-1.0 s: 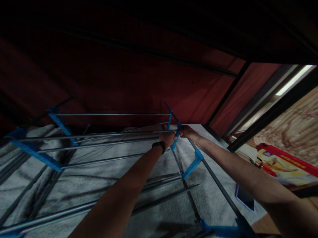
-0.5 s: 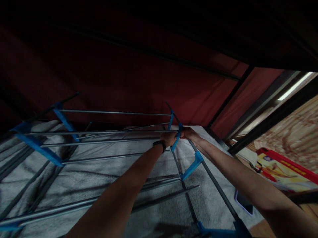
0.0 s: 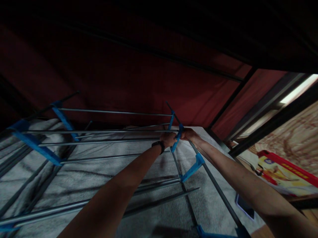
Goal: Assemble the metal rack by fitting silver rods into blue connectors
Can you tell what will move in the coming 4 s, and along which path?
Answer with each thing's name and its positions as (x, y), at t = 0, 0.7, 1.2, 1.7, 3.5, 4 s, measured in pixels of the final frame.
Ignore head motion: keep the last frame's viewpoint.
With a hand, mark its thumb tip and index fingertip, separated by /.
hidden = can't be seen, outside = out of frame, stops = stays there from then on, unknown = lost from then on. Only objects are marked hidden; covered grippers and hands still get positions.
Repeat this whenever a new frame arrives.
left hand: (177, 140)/(176, 140) (176, 140)/(176, 139) (169, 139)/(172, 138) (178, 134)/(177, 134) (178, 130)/(176, 132) (177, 130)/(176, 132)

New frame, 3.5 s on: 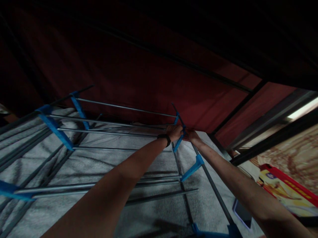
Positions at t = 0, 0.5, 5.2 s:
metal rack with blue connectors: (127, 148) (127, 148) (124, 167)
left hand: (183, 132)/(181, 134) (182, 132)/(180, 134) (35, 128)/(41, 129)

